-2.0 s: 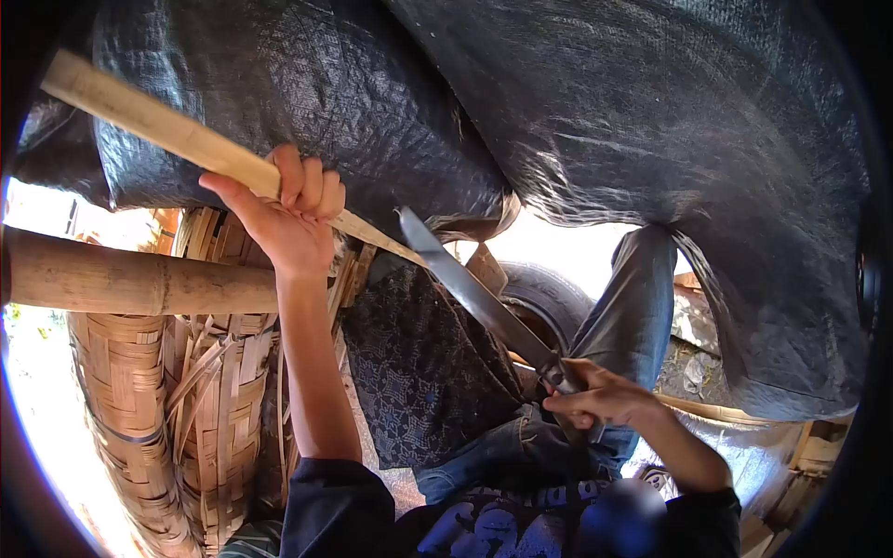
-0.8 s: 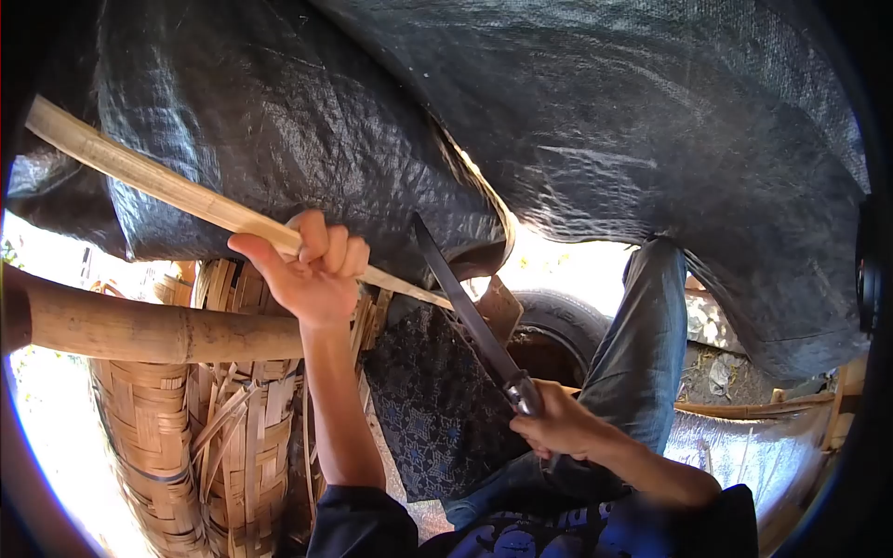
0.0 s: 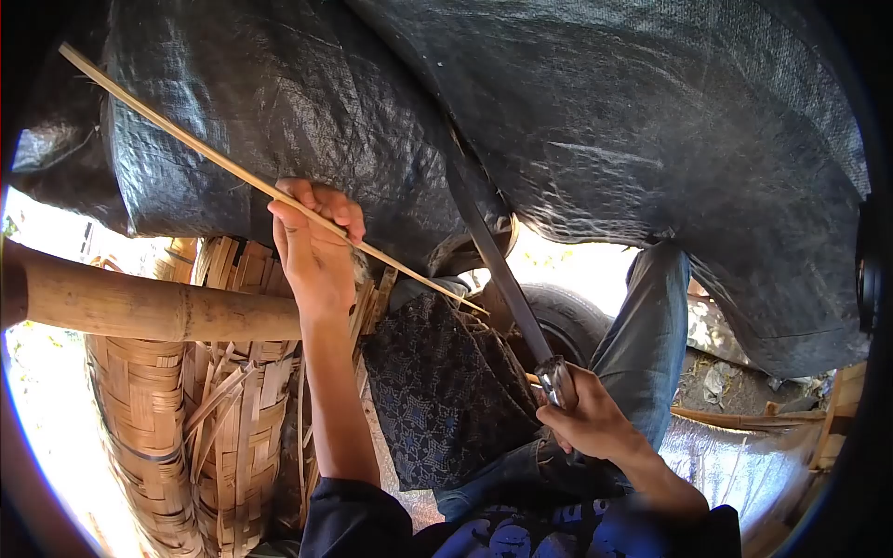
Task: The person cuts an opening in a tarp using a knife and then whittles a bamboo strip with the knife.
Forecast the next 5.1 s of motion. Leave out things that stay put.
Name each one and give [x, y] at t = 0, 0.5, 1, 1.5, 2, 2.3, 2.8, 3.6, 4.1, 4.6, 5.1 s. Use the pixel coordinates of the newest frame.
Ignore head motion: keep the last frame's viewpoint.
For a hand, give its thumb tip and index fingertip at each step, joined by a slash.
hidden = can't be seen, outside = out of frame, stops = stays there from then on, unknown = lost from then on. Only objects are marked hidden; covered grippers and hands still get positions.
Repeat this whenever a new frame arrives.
long flat bamboo strip: [276, 194] [274, 206] [268, 243] [269, 245] [273, 244] [279, 236] [281, 241] [285, 252] [289, 244] [303, 229] [290, 238]
long knife with shiny handle: [512, 297] [498, 299] [494, 284] [465, 330] [472, 319] [481, 345] [468, 315] [473, 322] [483, 309] [478, 336] [501, 347]
left hand: [256, 204]/[306, 207] [283, 219]/[329, 225] [276, 249]/[320, 258] [278, 264]/[323, 268] [277, 253]/[322, 259] [284, 252]/[325, 258] [267, 255]/[318, 266] [276, 265]/[324, 277] [279, 250]/[332, 273] [291, 239]/[337, 264] [271, 246]/[326, 269]
right hand: [543, 412]/[551, 400] [540, 418]/[543, 394] [523, 407]/[524, 386] [509, 426]/[511, 410] [520, 408]/[524, 387] [503, 412]/[509, 378] [530, 408]/[530, 390] [528, 404]/[538, 387] [527, 404]/[536, 383] [514, 418]/[516, 399] [534, 405]/[542, 387]

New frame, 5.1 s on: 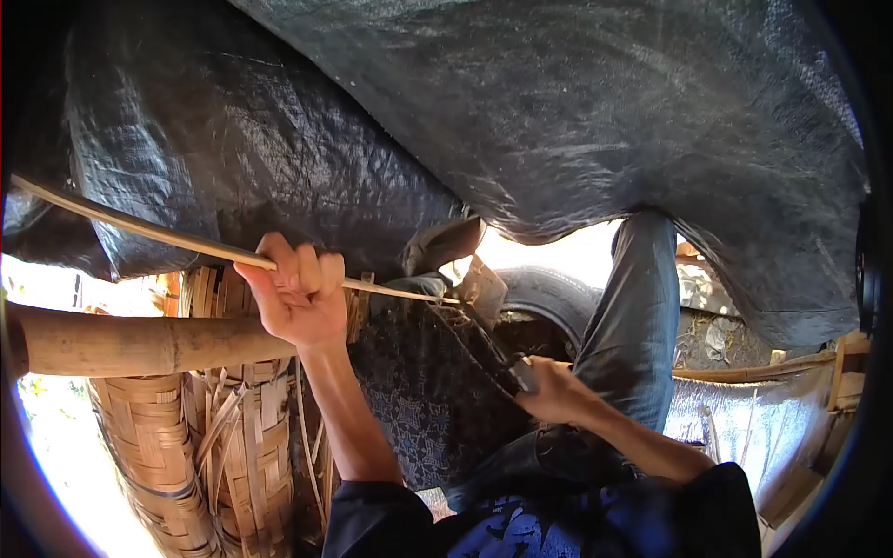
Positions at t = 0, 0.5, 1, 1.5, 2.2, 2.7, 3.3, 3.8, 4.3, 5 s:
long flat bamboo strip: [243, 257] [263, 245] [301, 244] [325, 254] [323, 238] [293, 256] [269, 241] [264, 234] [267, 229] [271, 222]
long knife with shiny handle: [481, 335] [506, 285] [473, 275] [456, 265] [451, 269] [442, 284] [462, 261] [439, 261] [453, 280] [469, 270]
left hand: [226, 267]/[281, 281] [229, 251]/[296, 273] [220, 242]/[289, 259] [213, 257]/[282, 267] [198, 261]/[287, 242] [290, 222]/[295, 273] [300, 202]/[303, 254] [303, 197]/[302, 250] unknown
right hand: [524, 389]/[530, 370] [551, 379]/[562, 338] [527, 378]/[535, 338] [503, 361]/[509, 333] [495, 372]/[497, 348] [490, 364]/[491, 350] [515, 368]/[523, 342] [495, 354]/[500, 326] [494, 361]/[502, 351] [505, 364]/[511, 353]

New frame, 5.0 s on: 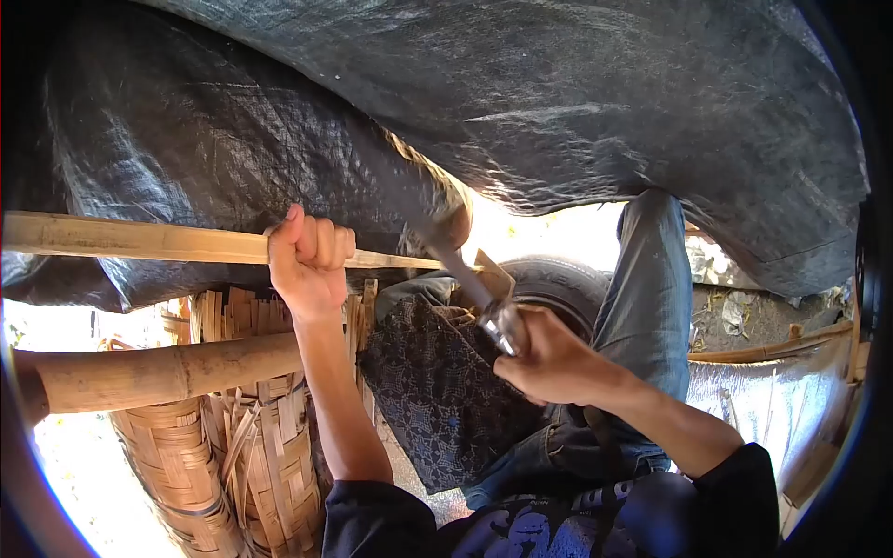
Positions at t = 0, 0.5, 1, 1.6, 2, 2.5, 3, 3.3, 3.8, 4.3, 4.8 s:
long flat bamboo strip: [254, 248] [262, 284] [261, 252] [260, 243] [260, 238] [259, 240] [258, 237] [258, 225] [245, 223] [242, 235] [250, 215]
long knife with shiny handle: [460, 273] [492, 230] [472, 257] [451, 285] [458, 282] [470, 279] [481, 260] [482, 303] [497, 282] [460, 298] [460, 264]
left hand: [287, 210]/[292, 263] [279, 243]/[292, 296] [295, 209]/[301, 263] [300, 199]/[301, 257] [300, 195]/[301, 253] [293, 198]/[295, 256] [294, 199]/[298, 253] [294, 183]/[301, 243] [235, 233]/[289, 225] [254, 239]/[298, 239] [263, 222]/[308, 225]
right hand: [504, 367]/[511, 355] [550, 338]/[549, 311] [533, 356]/[539, 332] [517, 367]/[519, 348] [517, 359]/[518, 345] [524, 352]/[524, 337] [527, 348]/[526, 325] [510, 365]/[510, 352] [546, 394]/[552, 364] [500, 386]/[498, 367] [518, 373]/[514, 357]

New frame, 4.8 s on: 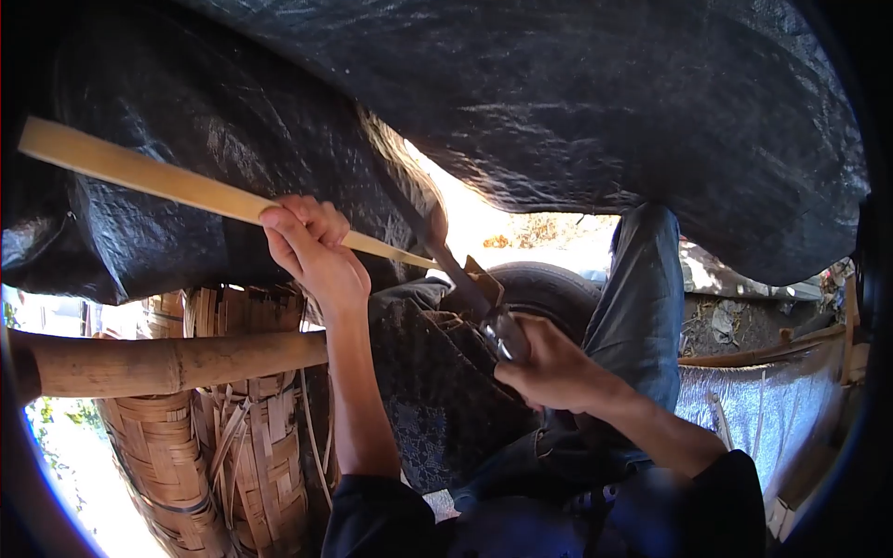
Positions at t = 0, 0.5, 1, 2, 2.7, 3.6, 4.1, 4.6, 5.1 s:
long flat bamboo strip: [251, 208] [258, 210] [269, 215] [263, 211] [258, 213] [270, 213] [259, 220] [268, 226] [280, 232]
long knife with shiny handle: [449, 264] [461, 256] [481, 246] [457, 281] [453, 260] [448, 288] [453, 280] [462, 281] [470, 264]
left hand: [263, 214]/[305, 220] [256, 213]/[296, 220] [255, 218]/[299, 226] [249, 218]/[298, 222] [249, 220]/[295, 231] [236, 227]/[293, 237] [229, 228]/[285, 234] [233, 221]/[283, 233] [236, 237]/[283, 249]
right hand: [504, 370]/[501, 355] [514, 364]/[513, 349] [524, 343]/[527, 326] [500, 357]/[499, 349] [496, 358]/[494, 344] [492, 366]/[496, 345] [494, 356]/[497, 337] [507, 347]/[506, 334] [518, 342]/[519, 328]

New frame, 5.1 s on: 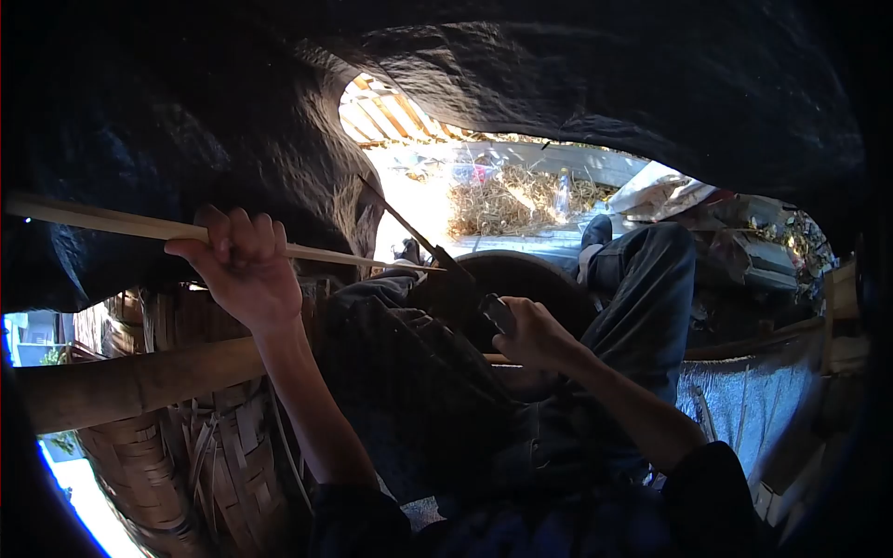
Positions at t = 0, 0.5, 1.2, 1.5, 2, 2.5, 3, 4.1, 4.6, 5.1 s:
long flat bamboo strip: [223, 239] [221, 249] [287, 251] [290, 261] [280, 283] [298, 263] [292, 279] [291, 273] [289, 272] [318, 249]
long knife with shiny handle: [444, 259] [463, 242] [462, 277] [432, 241] [438, 247] [445, 271] [444, 262] [442, 273] [451, 246] [463, 221]
left hand: [172, 249]/[228, 259] [152, 260]/[222, 265] [155, 257]/[220, 263] [182, 262]/[218, 231] [248, 246]/[198, 249] [156, 288]/[213, 235] [161, 298]/[211, 254] [172, 301]/[213, 247] [162, 308]/[206, 250] [187, 288]/[244, 229]
right hand: [499, 345]/[499, 329] [514, 309]/[517, 299] [502, 332]/[502, 327] [494, 315]/[489, 305] [487, 317]/[484, 313] [489, 322]/[487, 318] [484, 319]/[484, 313] [480, 328]/[480, 325] [489, 307]/[490, 305] [500, 285]/[500, 281]

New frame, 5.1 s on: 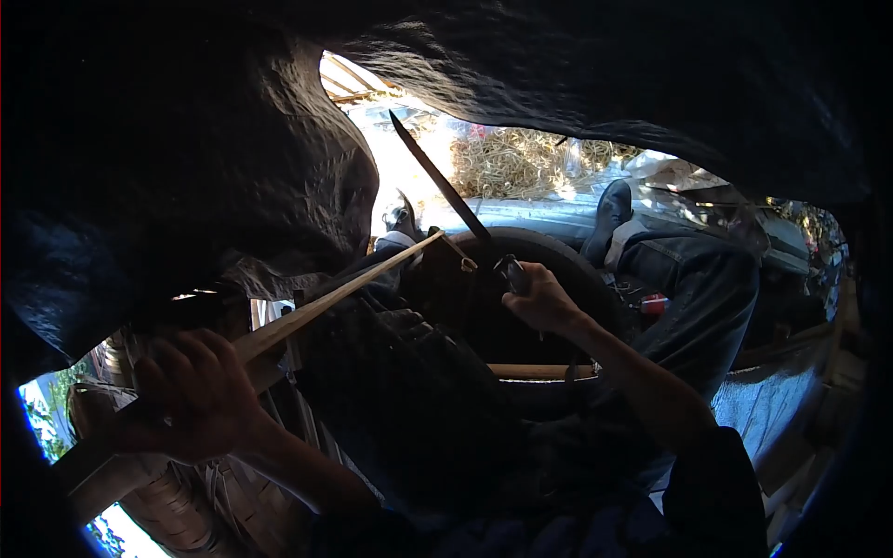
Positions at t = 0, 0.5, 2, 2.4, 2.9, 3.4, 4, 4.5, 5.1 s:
long flat bamboo strip: [258, 342] [241, 371] [82, 425] hidden hidden hidden hidden hidden hidden
long knife with shiny handle: [463, 212] [442, 238] [409, 314] [432, 337] [398, 392] [432, 389] [436, 414] [430, 358] [426, 397]
left hand: [130, 441]/[150, 372] [116, 373]/[161, 409] unknown
right hand: [510, 295]/[510, 287] [505, 319]/[509, 312] [492, 430]/[502, 398] [510, 460]/[517, 422] [472, 471]/[475, 456] [517, 491]/[524, 475] [521, 523]/[517, 487] [522, 500]/[533, 434] [500, 489]/[497, 469]

